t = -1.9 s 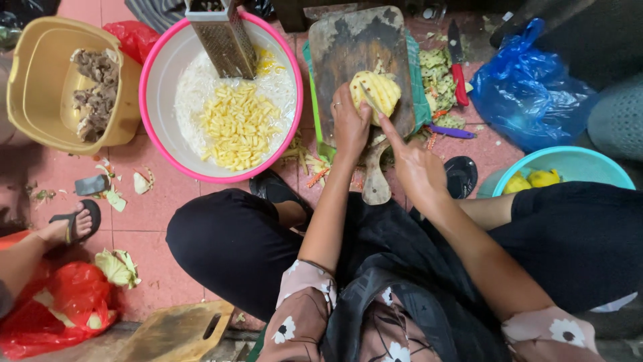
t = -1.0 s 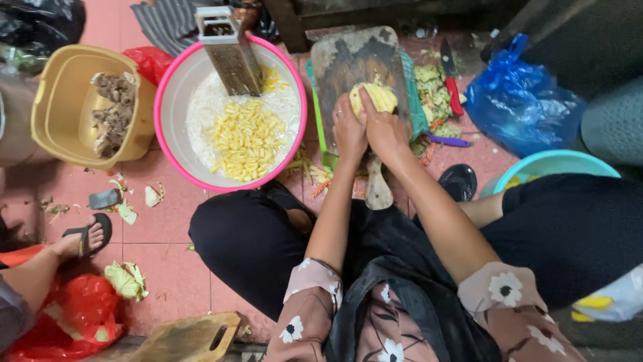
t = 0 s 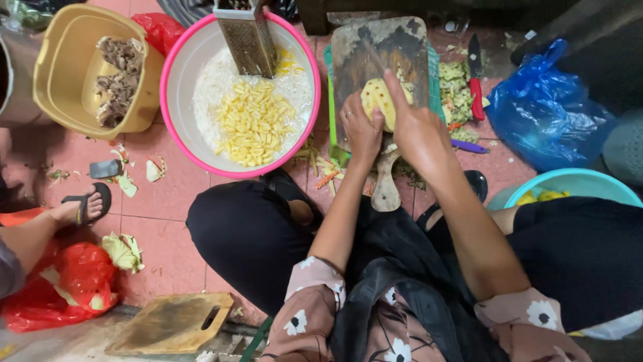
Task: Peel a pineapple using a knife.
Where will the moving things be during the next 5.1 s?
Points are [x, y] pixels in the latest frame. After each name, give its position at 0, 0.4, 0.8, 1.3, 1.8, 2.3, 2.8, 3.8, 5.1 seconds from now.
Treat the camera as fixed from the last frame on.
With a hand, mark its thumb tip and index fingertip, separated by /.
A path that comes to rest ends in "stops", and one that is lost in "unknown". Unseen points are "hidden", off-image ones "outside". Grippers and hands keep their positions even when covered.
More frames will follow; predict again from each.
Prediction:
peeled pineapple: [382, 103] [384, 101] [382, 101] [379, 102] [386, 105] [385, 104] [388, 100] [409, 93] [371, 113]
yellow-handled knife: [387, 76] [396, 104] [389, 94] [393, 98] [432, 85] [521, 67] [476, 73] [472, 67] [427, 117]
left hand: [377, 110]/[361, 91] [379, 106]/[363, 85] [377, 105]/[363, 85] [379, 109]/[365, 86] [371, 115]/[361, 91] [368, 117]/[358, 95] [384, 111]/[362, 92] [385, 110]/[383, 53] [335, 113]/[352, 94]
right hand: [401, 108]/[387, 70] [402, 120]/[399, 89] [395, 116]/[389, 83] [391, 91]/[390, 67] [419, 87]/[445, 63] [521, 72]/[496, 98] [462, 95]/[484, 72] [445, 67]/[440, 61] [420, 115]/[417, 112]

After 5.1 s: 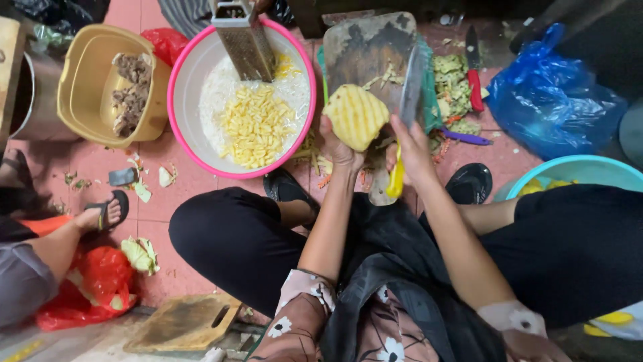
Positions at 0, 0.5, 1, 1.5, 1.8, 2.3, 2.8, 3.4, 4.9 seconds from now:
peeled pineapple: [357, 117] [371, 118] [371, 117] [367, 114] [366, 114] [368, 114] [367, 113] [371, 115] [372, 111]
yellow-handled knife: [406, 119] [406, 105] [407, 142] [387, 139] [385, 135] [384, 126] [384, 105] [389, 115] [388, 107]
left hand: [320, 119]/[338, 99] [360, 101]/[354, 95] [363, 107]/[350, 97] [357, 110]/[344, 102] [357, 110]/[344, 101] [360, 107]/[347, 99] [365, 105]/[347, 99] [369, 107]/[347, 100] [370, 98]/[351, 97]
right hand: [397, 117]/[398, 114] [403, 100]/[397, 97] [408, 157]/[409, 128] [401, 178]/[393, 142] [406, 177]/[390, 139] [402, 168]/[389, 129] [398, 134]/[385, 103] [405, 136]/[393, 101] [416, 127]/[385, 89]

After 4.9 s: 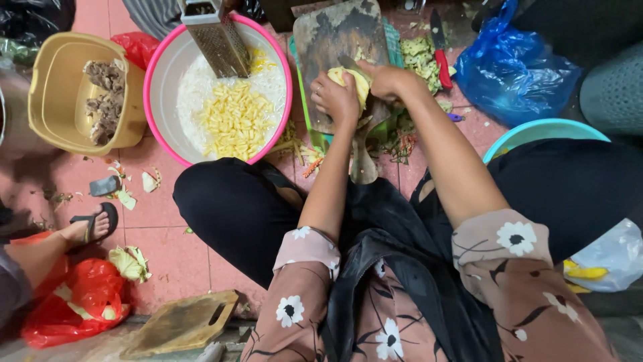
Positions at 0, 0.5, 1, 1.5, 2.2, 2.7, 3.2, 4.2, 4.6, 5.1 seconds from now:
yellow-handled knife: [364, 76] [359, 77] [374, 87] [375, 103] [368, 90] [377, 98] [362, 100] [365, 101] [352, 86] [377, 88]
left hand: [346, 73]/[328, 75] [345, 85]/[325, 78] [341, 91]/[327, 81] [344, 84]/[328, 76] [343, 85]/[328, 76] [344, 89]/[328, 82] [342, 99]/[325, 87] [344, 87]/[326, 78] [342, 88]/[325, 80] [346, 92]/[325, 82]
right hand: [392, 93]/[359, 61] [372, 100]/[360, 67] [376, 95]/[370, 54] [377, 113]/[376, 79] [374, 102]/[374, 69] [373, 92]/[377, 72] [364, 109]/[360, 77] [368, 110]/[362, 76] [357, 97]/[345, 65] [374, 87]/[378, 57]

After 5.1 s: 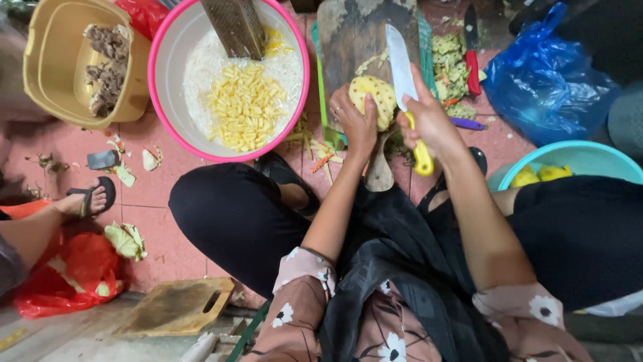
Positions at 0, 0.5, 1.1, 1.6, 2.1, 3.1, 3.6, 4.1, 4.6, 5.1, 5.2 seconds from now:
peeled pineapple: [373, 101] [375, 99] [369, 99] [368, 97] [366, 86] [370, 104] [369, 103] [367, 91] [374, 103] stops
yellow-handled knife: [407, 101] [405, 96] [382, 99] [370, 75] [404, 105] [391, 109] [384, 99] [381, 75] [436, 60] [404, 130] [403, 129]
right hand: [404, 100]/[412, 66] [412, 128]/[407, 86] [397, 120]/[392, 88] [393, 98]/[376, 66] [386, 91]/[376, 62] [394, 122]/[397, 117] [391, 108]/[395, 105] [381, 92]/[389, 94] [447, 78]/[452, 74] [406, 143]/[410, 141] [405, 142]/[409, 141]

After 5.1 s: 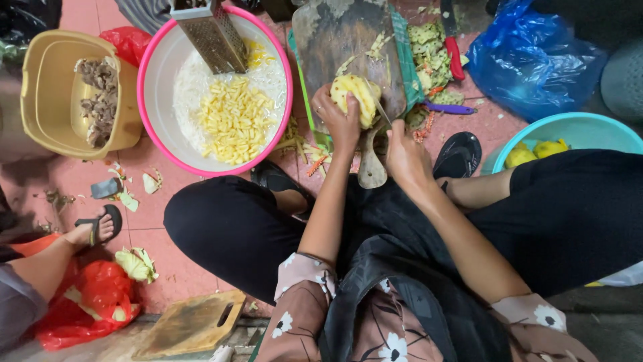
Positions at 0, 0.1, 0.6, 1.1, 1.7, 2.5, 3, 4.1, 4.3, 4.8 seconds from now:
yellow-handled knife: [388, 123] [387, 122] [378, 105] [385, 103] [384, 100] [381, 108] stops
right hand: [392, 136]/[396, 133] [391, 135]/[395, 134] [390, 123]/[389, 115] [388, 115]/[394, 108] [380, 104]/[384, 107] [377, 114]/[382, 122] [382, 116]/[383, 121] [376, 109]/[380, 116] [375, 105]/[379, 114] [382, 121]/[392, 111]

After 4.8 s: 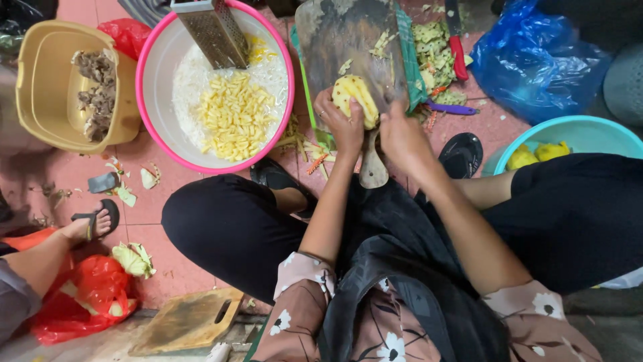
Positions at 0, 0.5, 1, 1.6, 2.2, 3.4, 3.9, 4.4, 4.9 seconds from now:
yellow-handled knife: [383, 105] [385, 103] [413, 92] [394, 117] [390, 110] [369, 89] [391, 91] [395, 97] [386, 80]
left hand: [355, 100]/[334, 90] [355, 101]/[334, 90] [354, 102]/[332, 92] [355, 108]/[334, 96] [354, 109]/[334, 96] [357, 101]/[337, 90] [360, 98]/[338, 89] [351, 114]/[333, 102] [349, 92]/[325, 73]
right hand: [386, 119]/[396, 109] [389, 129]/[388, 121] [421, 88]/[420, 86] [388, 111]/[393, 103] [382, 98]/[378, 105] [385, 94]/[382, 93] [379, 89]/[380, 98] [381, 97]/[386, 99] [374, 90]/[384, 81]

